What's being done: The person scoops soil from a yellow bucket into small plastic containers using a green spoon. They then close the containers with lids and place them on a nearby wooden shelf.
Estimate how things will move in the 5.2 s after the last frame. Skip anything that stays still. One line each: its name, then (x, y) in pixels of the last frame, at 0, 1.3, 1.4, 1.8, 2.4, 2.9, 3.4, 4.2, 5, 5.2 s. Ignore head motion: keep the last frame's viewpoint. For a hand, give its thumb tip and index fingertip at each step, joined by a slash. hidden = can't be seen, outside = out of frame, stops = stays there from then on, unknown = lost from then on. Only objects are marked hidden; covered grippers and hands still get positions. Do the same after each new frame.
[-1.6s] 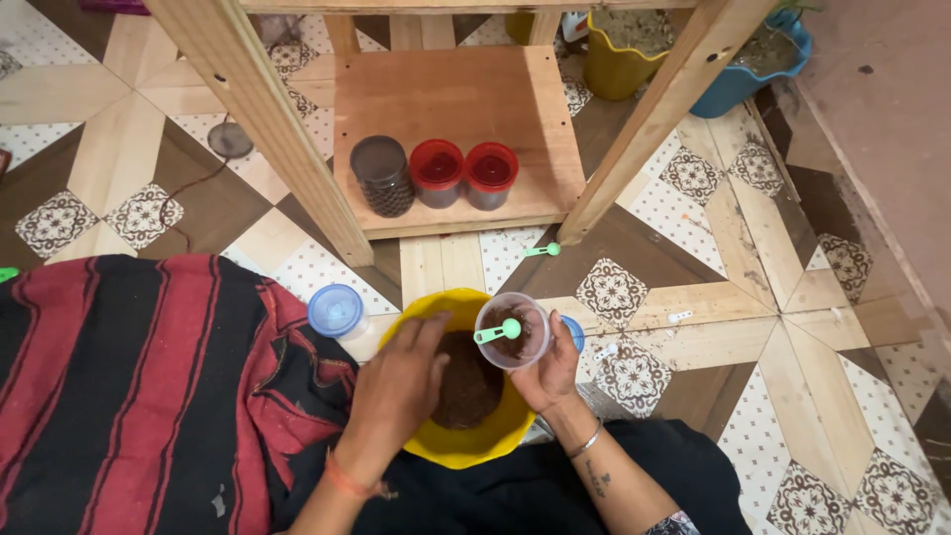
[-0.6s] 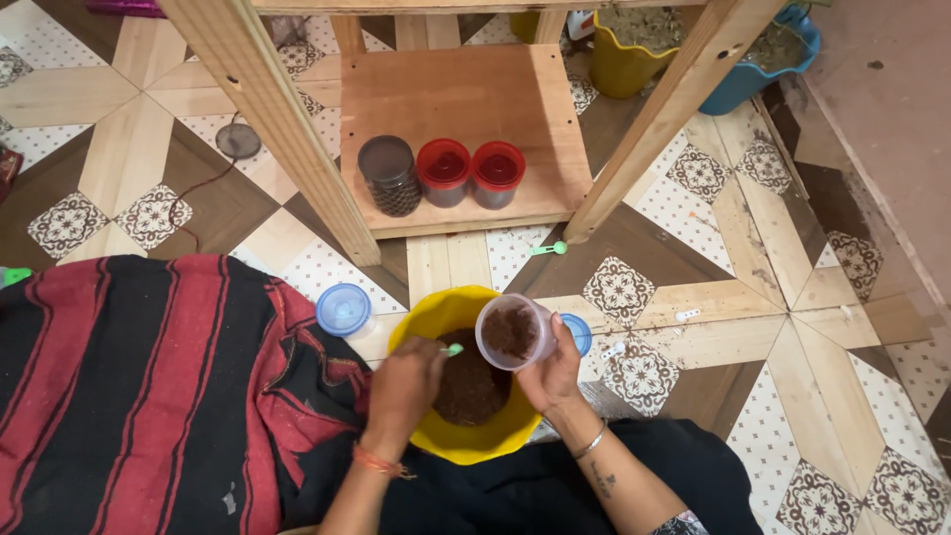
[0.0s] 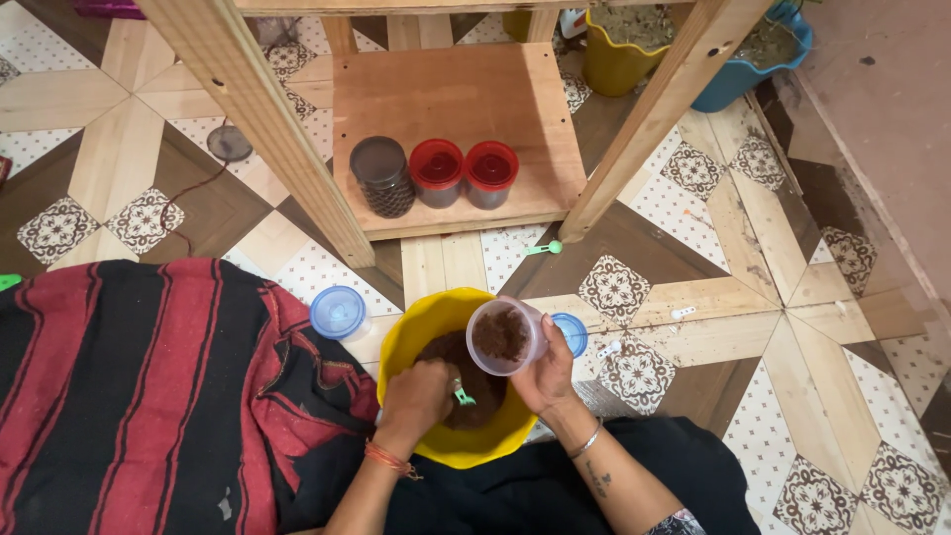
clear plastic cup: (504, 336) (502, 337) (503, 338) (503, 338) (493, 340) (501, 333) (479, 338) hidden hidden hidden
green measuring spoon: (462, 395) (455, 402) (456, 409) (463, 396) (453, 331) (445, 349) hidden hidden hidden hidden
left hand: (445, 395)/(454, 387) (438, 402)/(444, 396) (441, 409)/(451, 402) (439, 381)/(446, 373) (427, 339)/(427, 329) (430, 350)/(428, 346) (493, 382)/(449, 300) (473, 379)/(460, 317) stops
right hand: (548, 315)/(505, 302) (548, 317)/(503, 301) (548, 317)/(504, 301) (548, 316)/(503, 302) (531, 317)/(497, 306) (541, 310)/(496, 305) (520, 316)/(481, 315) (464, 366)/(472, 309) stops

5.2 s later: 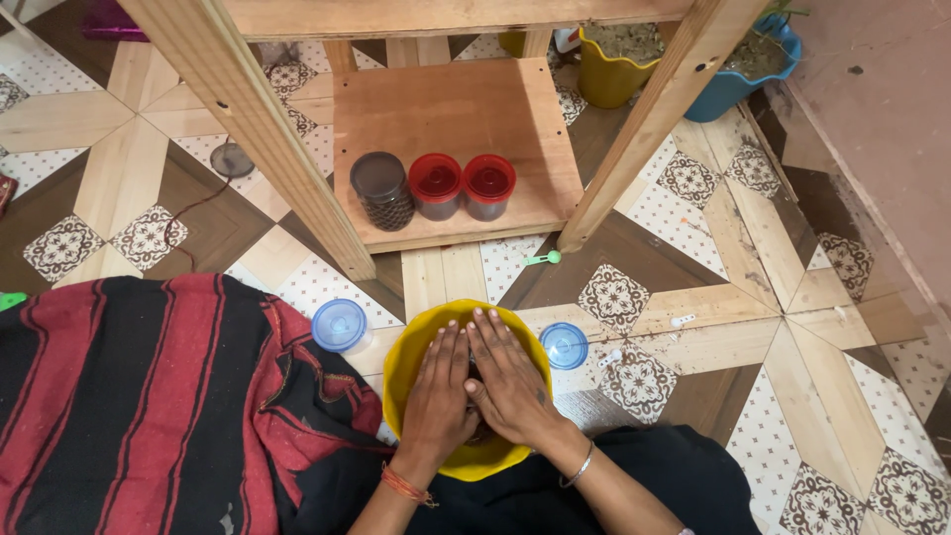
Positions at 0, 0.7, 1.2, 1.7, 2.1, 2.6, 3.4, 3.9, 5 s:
clear plastic cup: hidden hidden hidden (477, 365) (472, 375) (507, 356) (557, 289) hidden (562, 287)
small clear plastic container: (487, 201) (487, 201) (487, 201) (487, 201) (487, 201) (487, 201) (507, 190) (590, 253) (488, 392)
red lid: (489, 177) (489, 177) (489, 177) (489, 177) (489, 177) (489, 177) (506, 168) (559, 245) (420, 348)
left hand: (477, 397)/(462, 332) (478, 397)/(462, 333) (477, 397)/(462, 332) (499, 395)/(448, 322) (463, 428)/(433, 340) (460, 339)/(446, 286) (513, 188)/(510, 153) (571, 283)/(585, 234) (431, 349)/(420, 329)
right hand: (465, 381)/(473, 325) (465, 380)/(473, 325) (465, 381)/(473, 326) (512, 346)/(488, 338) (477, 406)/(485, 340) (514, 386)/(530, 319) (543, 312)/(577, 278) (640, 272)/(597, 265) (479, 435)/(462, 369)

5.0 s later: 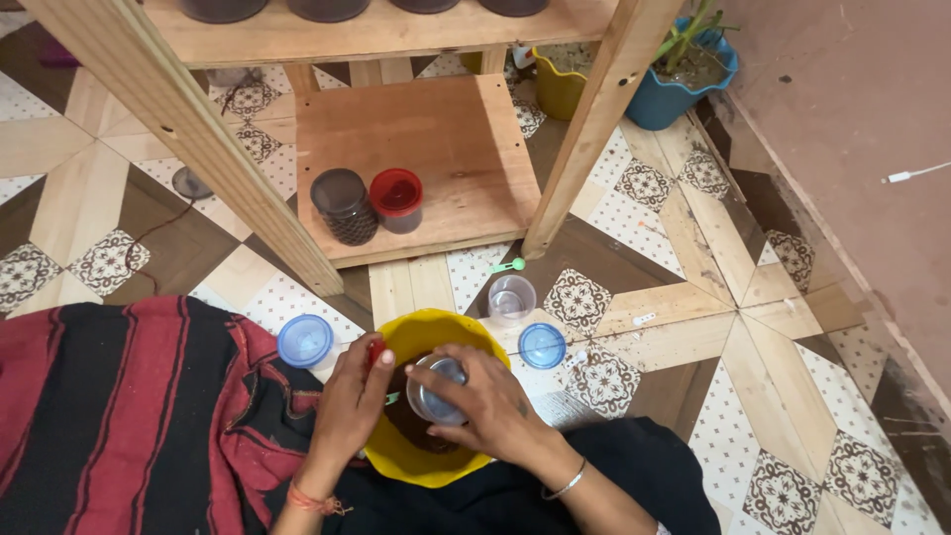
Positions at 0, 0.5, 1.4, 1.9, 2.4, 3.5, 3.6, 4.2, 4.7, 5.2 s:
small clear plastic container: (438, 389) (479, 313) (446, 275) stops
red lid: (376, 352) (368, 350) (397, 299) stops
small clear plastic container: (398, 211) (398, 211) (394, 195) (444, 203) (461, 337) (490, 302) (512, 289) (523, 354) (501, 337) hidden
red lid: (395, 190) (395, 190) (394, 176) (438, 188) (435, 343) (367, 340) (347, 320) hidden hidden hidden
dark textured jar: (346, 211) (346, 211) (346, 211) (346, 211) (346, 211) (346, 211) (346, 211) (346, 211) (341, 199) (497, 310)
left hand: (385, 352)/(376, 334) (374, 341)/(370, 312) (414, 212)/(402, 192) (452, 221)/(446, 167) (461, 356)/(436, 297) (350, 310)/(375, 304) (323, 292)/(353, 288) (377, 288)/(371, 284) (373, 192)/(341, 145) (474, 352)/(468, 294)
right hand: (435, 432)/(414, 368) (479, 346)/(502, 299) (457, 305)/(462, 283) (500, 230)/(489, 220) (470, 306)/(445, 312) (507, 304)/(503, 282) (531, 294)/(522, 280) (520, 371)/(532, 323) (500, 368)/(509, 312) (560, 304)/(505, 299)

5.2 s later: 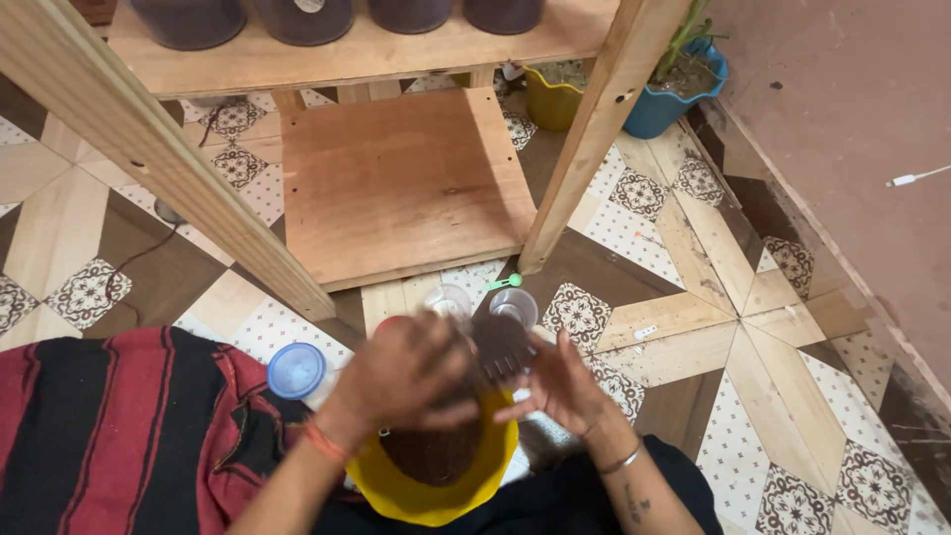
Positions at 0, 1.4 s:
dark textured jar: (495, 351) (470, 425)
left hand: (471, 399)/(463, 338) (391, 398)/(378, 368)
right hand: (561, 340)/(503, 332) (464, 466)/(458, 380)

